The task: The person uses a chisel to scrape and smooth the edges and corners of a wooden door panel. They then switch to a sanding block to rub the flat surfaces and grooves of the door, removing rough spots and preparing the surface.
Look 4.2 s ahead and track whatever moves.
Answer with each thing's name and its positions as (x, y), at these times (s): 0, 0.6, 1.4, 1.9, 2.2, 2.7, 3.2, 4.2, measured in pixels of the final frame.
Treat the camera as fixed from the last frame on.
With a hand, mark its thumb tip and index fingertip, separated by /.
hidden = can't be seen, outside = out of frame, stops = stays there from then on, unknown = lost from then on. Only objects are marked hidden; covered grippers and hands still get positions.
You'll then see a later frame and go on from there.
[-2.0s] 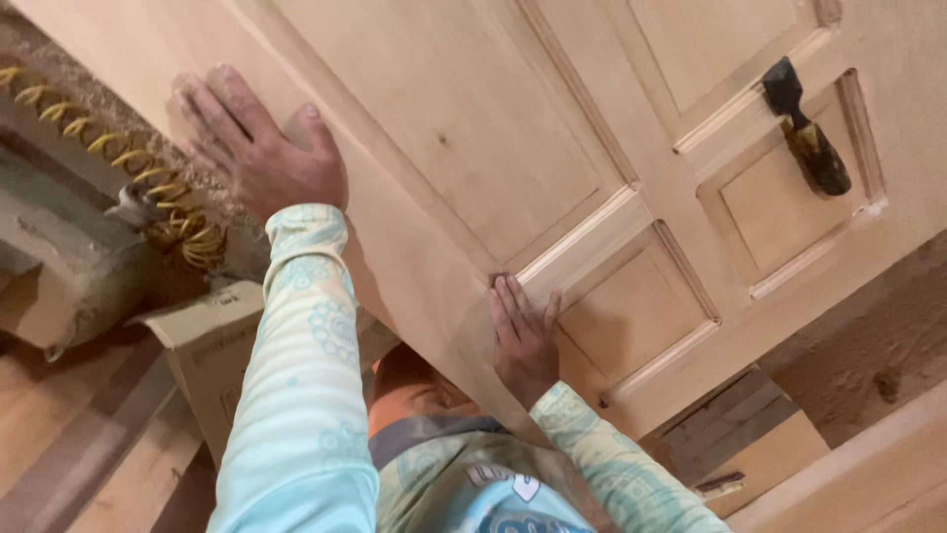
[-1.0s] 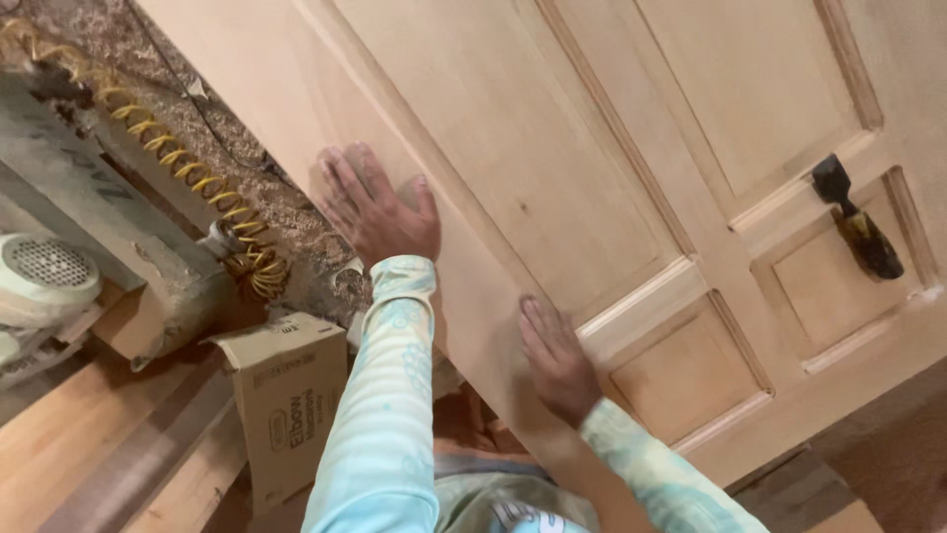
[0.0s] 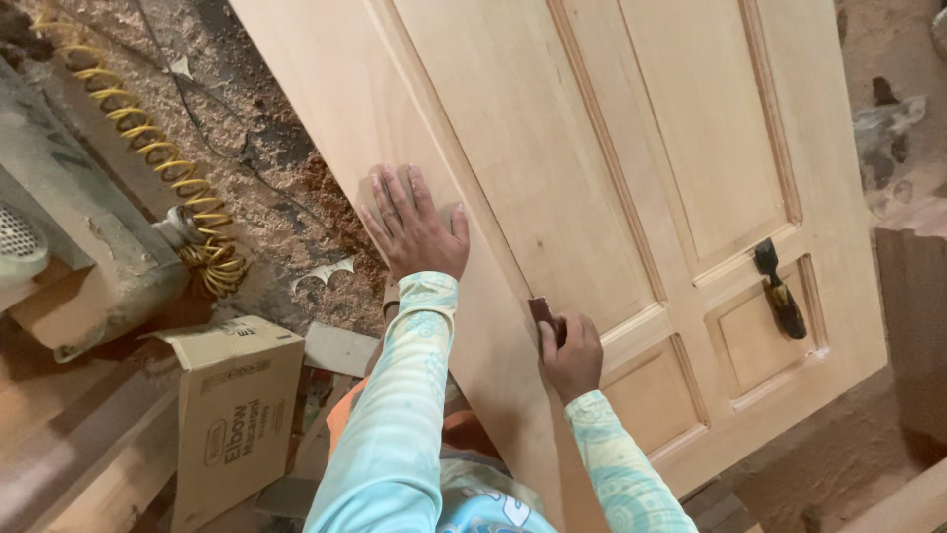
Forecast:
small reddish-brown sandpaper piece: (542, 314) (517, 233) outside outside outside (528, 255) (625, 450) (687, 379)
left hand: (457, 208)/(408, 165) (461, 199)/(410, 155) (458, 197)/(430, 151) (451, 204)/(427, 161) (456, 229)/(434, 180) (473, 277)/(456, 230) (482, 291)/(480, 249) (535, 345)/(558, 295)
right hand: (542, 322)/(557, 316) (508, 235)/(523, 234) outside outside (387, 2)/outside (511, 328)/(509, 323) (637, 446)/(645, 450) (688, 380)/(680, 391)

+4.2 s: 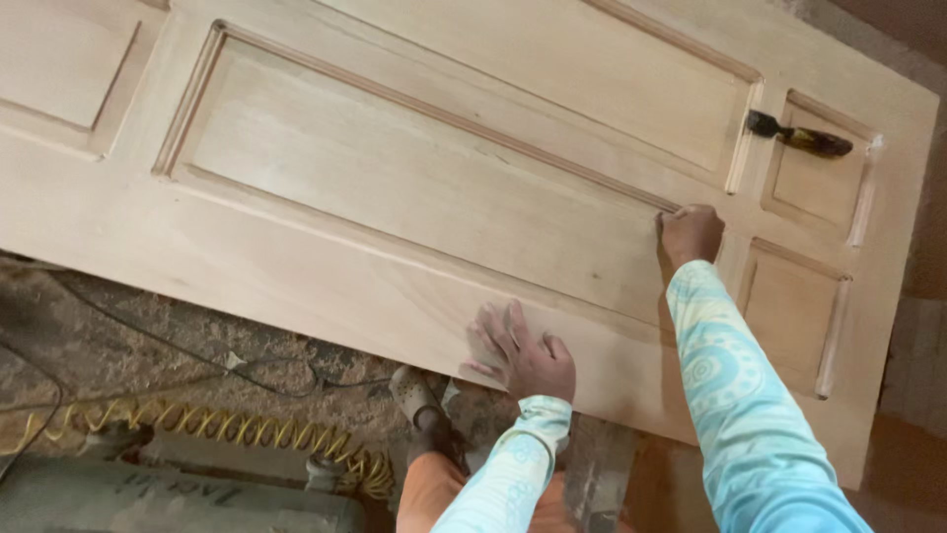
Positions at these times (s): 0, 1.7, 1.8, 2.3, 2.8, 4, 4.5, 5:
small reddish-brown sandpaper piece: (661, 219) hidden hidden (248, 93) (280, 83) (532, 165) (464, 182) (464, 182)
left hand: (545, 342)/(508, 304) (222, 233)/(164, 222) (218, 231)/(157, 219) (191, 224)/(121, 209) (178, 213)/(108, 198) (163, 221)/(107, 209) (124, 237)/(56, 233) (137, 236)/(66, 233)
right hand: (662, 219)/(671, 229) (435, 154)/(443, 138) (443, 161)/(446, 133) (255, 107)/(251, 68) (307, 115)/(307, 74) (593, 202)/(599, 188) unknown

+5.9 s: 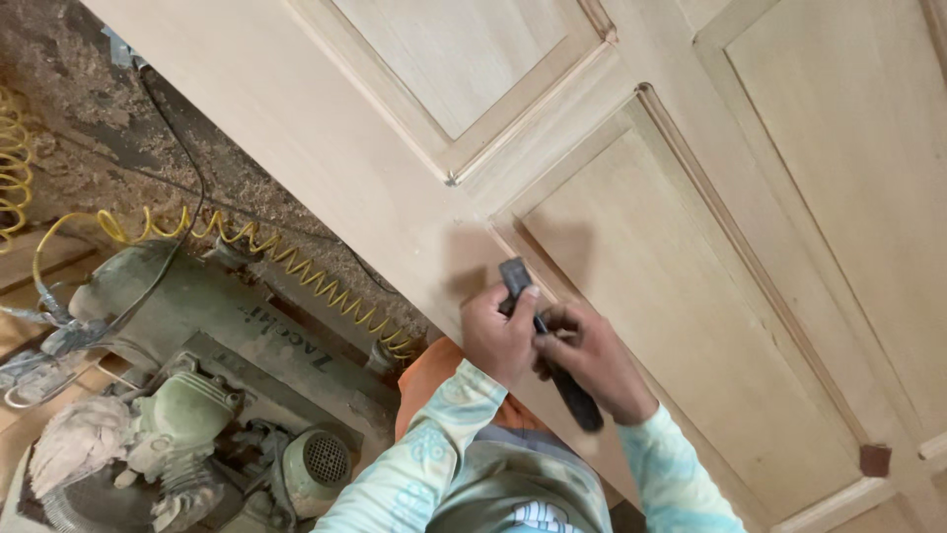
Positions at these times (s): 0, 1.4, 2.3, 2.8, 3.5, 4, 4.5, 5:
chisel with black and yellow handle: (547, 343) (557, 269) (548, 272) (569, 224) (556, 182) (551, 178) (555, 174) (548, 192)
left hand: (535, 282)/(530, 296) (543, 291)/(523, 255) (542, 291)/(519, 250) (546, 283)/(524, 229) stops
right hand: (541, 339)/(540, 326) (575, 312)/(570, 273) (565, 313)/(562, 279) (605, 250)/(604, 213) (597, 185)/(578, 153) (584, 184)/(564, 156) (580, 185)/(565, 159) (586, 192)/(571, 172)

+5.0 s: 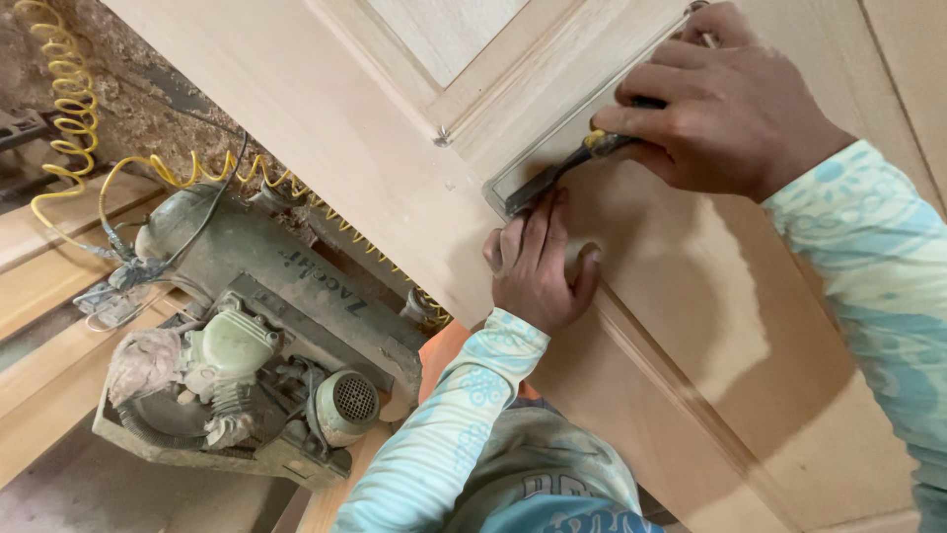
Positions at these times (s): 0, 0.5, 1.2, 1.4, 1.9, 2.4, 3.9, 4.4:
chisel with black and yellow handle: (586, 151) (594, 130) (573, 308) (558, 298) (560, 276) (560, 275) (551, 273) (559, 266)
left hand: (590, 250)/(560, 195) (589, 252)/(560, 196) (452, 242)/(430, 215) (499, 270)/(486, 263) (544, 245)/(518, 244) (542, 248)/(518, 242) (540, 247)/(514, 235) (546, 247)/(518, 230)
right hand: (638, 145)/(619, 122) (629, 140)/(613, 107) (594, 345)/(594, 296) (577, 339)/(577, 287) (584, 324)/(578, 272) (581, 320)/(574, 268) (573, 314)/(569, 266) (578, 307)/(576, 264)

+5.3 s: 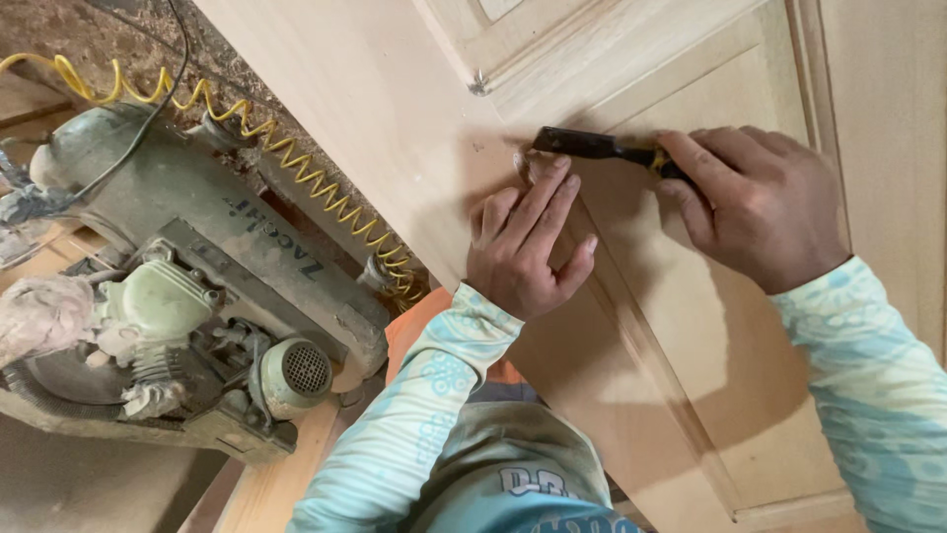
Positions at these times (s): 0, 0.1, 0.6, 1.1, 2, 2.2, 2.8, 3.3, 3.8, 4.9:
chisel with black and yellow handle: (636, 155) (641, 153) (615, 204) (581, 225) (589, 223) (585, 220) (707, 257) (733, 214) (711, 175) (722, 172)
left hand: (586, 238)/(572, 178) (588, 239)/(572, 177) (583, 240)/(583, 193) (580, 233)/(576, 193) (583, 236)/(581, 194) (581, 237)/(582, 195) (638, 239)/(662, 195) outside outside outside
right hand: (670, 181)/(669, 139) (667, 176)/(666, 133) (638, 240)/(639, 192) (594, 275)/(597, 225) (594, 270)/(599, 231) (592, 269)/(596, 228) (804, 344)/(784, 284) (806, 198)/(751, 208) (775, 146)/(722, 172) (708, 140)/(690, 151)

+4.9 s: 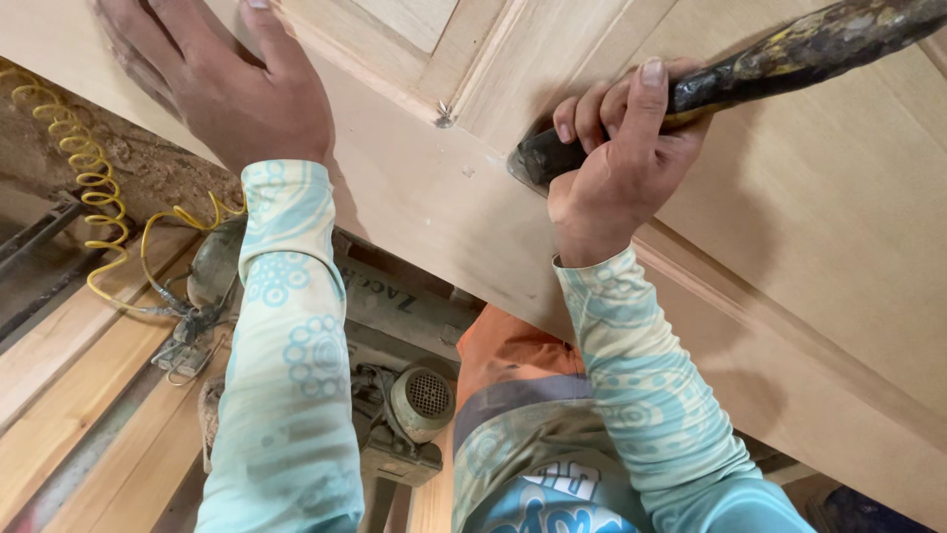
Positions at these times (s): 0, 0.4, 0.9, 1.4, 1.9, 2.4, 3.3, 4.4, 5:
chisel with black and yellow handle: (695, 92) (694, 91) (689, 87) (657, 80) (633, 76) (687, 64) (692, 65) (634, 57) (636, 35)
left hand: (249, 2)/outside (247, 2)/outside outside outside outside outside outside stops
right hand: (656, 67)/(643, 89) (649, 61)/(646, 89) (634, 69)/(637, 89) (610, 62)/(613, 82) (587, 55)/(592, 78) (637, 50)/(637, 70) (638, 46)/(639, 64) (583, 53)/(592, 61) (584, 49)/(596, 34)

